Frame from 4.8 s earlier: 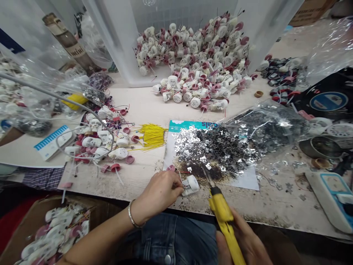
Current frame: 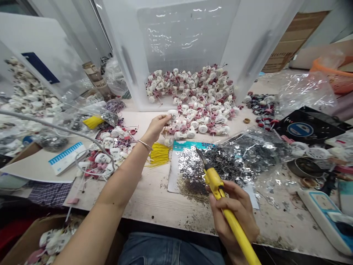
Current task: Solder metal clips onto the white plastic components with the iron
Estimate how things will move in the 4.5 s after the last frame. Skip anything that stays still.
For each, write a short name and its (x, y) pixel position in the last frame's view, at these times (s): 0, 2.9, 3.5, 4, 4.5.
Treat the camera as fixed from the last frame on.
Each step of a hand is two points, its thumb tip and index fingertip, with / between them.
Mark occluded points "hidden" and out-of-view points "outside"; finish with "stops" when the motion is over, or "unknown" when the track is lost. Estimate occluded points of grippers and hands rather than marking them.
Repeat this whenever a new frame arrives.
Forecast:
yellow soldering iron: (221, 196) hidden hidden (241, 233) (238, 226)
white plastic component with pink cap: (172, 116) (208, 203) (209, 203) (212, 206) (212, 206)
left hand: (175, 114)/(171, 119) (197, 206)/(197, 211) (198, 206)/(199, 210) (200, 203)/(199, 196) (206, 193)/(209, 195)

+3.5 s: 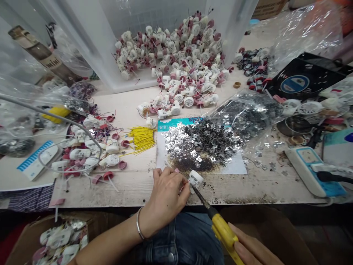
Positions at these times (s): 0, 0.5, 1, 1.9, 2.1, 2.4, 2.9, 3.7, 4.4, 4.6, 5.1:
yellow soldering iron: hidden (228, 202) (225, 195) (233, 206) (232, 205) (224, 199) (215, 196) (250, 211) (244, 208) (245, 208) (252, 208)
white plastic component with pink cap: (195, 180) (196, 184) (196, 184) (198, 186) (197, 186) (197, 185) (192, 190) stops
short yellow wire: hidden hidden hidden hidden hidden hidden hidden (178, 145) (211, 161) (212, 161) (207, 155)
left hand: (186, 183)/(188, 186) (187, 181)/(186, 175) (194, 169)/(198, 170) (194, 165)/(194, 171) (194, 164)/(194, 172) (194, 164)/(194, 170) (151, 142)/(151, 141) (176, 148)/(177, 149) (209, 161)/(205, 167) (208, 160)/(204, 167) (203, 165)/(202, 169)

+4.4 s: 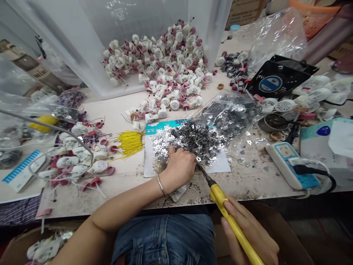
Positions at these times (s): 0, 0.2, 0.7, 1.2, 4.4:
yellow soldering iron: (223, 205) (224, 206) (231, 205) (193, 204) (203, 209)
short yellow wire: (196, 161) (197, 161) (191, 156) hidden hidden
left hand: (194, 162)/(191, 168) (193, 161)/(191, 168) (188, 166)/(188, 170) (173, 174)/(179, 171) (167, 193)/(170, 200)
right hand: (226, 216)/(227, 205) (227, 216)/(226, 204) (223, 214)/(229, 210) (184, 194)/(186, 201) (200, 219)/(196, 220)

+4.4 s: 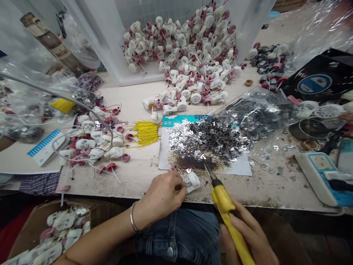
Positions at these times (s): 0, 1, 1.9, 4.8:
yellow soldering iron: (225, 209) (211, 181) (203, 183) (235, 204)
white plastic component with pink cap: hidden hidden (181, 178) (190, 178)
left hand: (183, 187)/(185, 194) (106, 198)/(103, 194) (175, 182)/(171, 174) (187, 183)/(182, 176)
right hand: (220, 219)/(218, 219) (201, 183)/(206, 191) (188, 183)/(197, 188) (225, 215)/(227, 215)

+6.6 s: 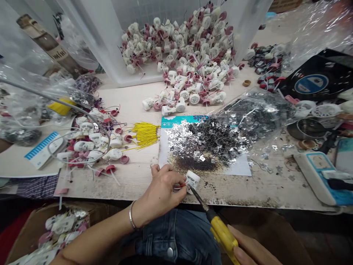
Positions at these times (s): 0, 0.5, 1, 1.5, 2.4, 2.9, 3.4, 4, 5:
yellow soldering iron: hidden hidden (244, 205) (199, 198) (216, 197) (209, 205) (208, 205) (202, 202) (240, 203)
white plastic component with pink cap: (192, 180) (193, 181) (192, 182) (179, 183) (177, 186) (177, 186) (177, 185) (183, 186) (189, 190)
left hand: (184, 186)/(184, 191) (186, 186)/(185, 191) (189, 191)/(184, 185) (173, 166)/(176, 165) (177, 170)/(176, 174) (177, 168)/(176, 172) (176, 167)/(176, 172) (181, 171)/(180, 177) (183, 164)/(183, 168)

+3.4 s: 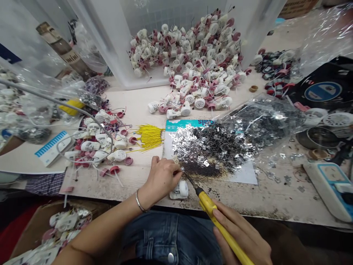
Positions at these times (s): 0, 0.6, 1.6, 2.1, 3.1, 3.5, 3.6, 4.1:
yellow soldering iron: (212, 213) (206, 209) (246, 213) (228, 218) (263, 221) (254, 230) (253, 229) (245, 225)
white plastic component with pink cap: (180, 190) (186, 191) (192, 196) stops
short yellow wire: hidden hidden (193, 170) (194, 171) (222, 163) (210, 170) stops
left hand: (180, 171)/(180, 177) (185, 176)/(183, 181) (187, 168)/(187, 172) (189, 171)/(189, 175) (219, 170)/(215, 171) (211, 172)/(205, 175) (211, 171)/(205, 174) (209, 172)/(203, 177)
right hand: (221, 227)/(214, 213) (193, 198)/(194, 205) (244, 227)/(258, 219) (234, 230)/(230, 217) (258, 234)/(293, 238) (258, 248)/(263, 238) (257, 247)/(262, 237) (250, 240)/(252, 228)

